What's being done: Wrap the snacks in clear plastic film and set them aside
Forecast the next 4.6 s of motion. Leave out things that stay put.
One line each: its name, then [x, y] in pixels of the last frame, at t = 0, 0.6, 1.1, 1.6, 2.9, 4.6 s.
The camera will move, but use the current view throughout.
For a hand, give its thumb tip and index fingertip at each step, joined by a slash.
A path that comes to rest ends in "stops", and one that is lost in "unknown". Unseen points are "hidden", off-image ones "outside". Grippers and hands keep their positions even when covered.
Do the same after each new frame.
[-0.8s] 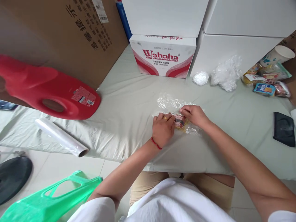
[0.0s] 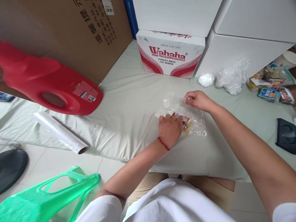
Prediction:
yellow and red snack packet: [184, 123] [178, 124] [175, 122] [184, 126] [204, 127] [255, 87]
sheet of clear plastic film: [181, 114] [181, 122] [177, 120] [186, 125] [204, 127] [255, 87]
left hand: [180, 121]/[180, 121] [174, 118]/[176, 118] [163, 113]/[160, 115] [177, 121]/[178, 124] [162, 145]/[168, 137] [155, 123]/[158, 127]
right hand: [183, 103]/[185, 103] [181, 131]/[171, 124] [181, 131]/[169, 126] [182, 138]/[176, 138] [204, 131]/[203, 123] [230, 94]/[225, 95]

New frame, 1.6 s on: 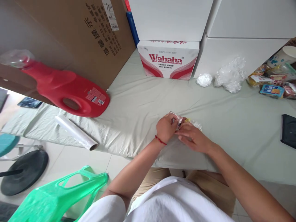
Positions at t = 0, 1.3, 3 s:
yellow and red snack packet: [181, 123] [201, 124] [253, 84]
sheet of clear plastic film: [183, 122] [201, 124] [253, 84]
left hand: [176, 120]/[177, 122] [161, 141]/[167, 134] [155, 121]/[158, 125]
right hand: [181, 135]/[175, 135] [201, 128]/[202, 121] [228, 92]/[224, 94]

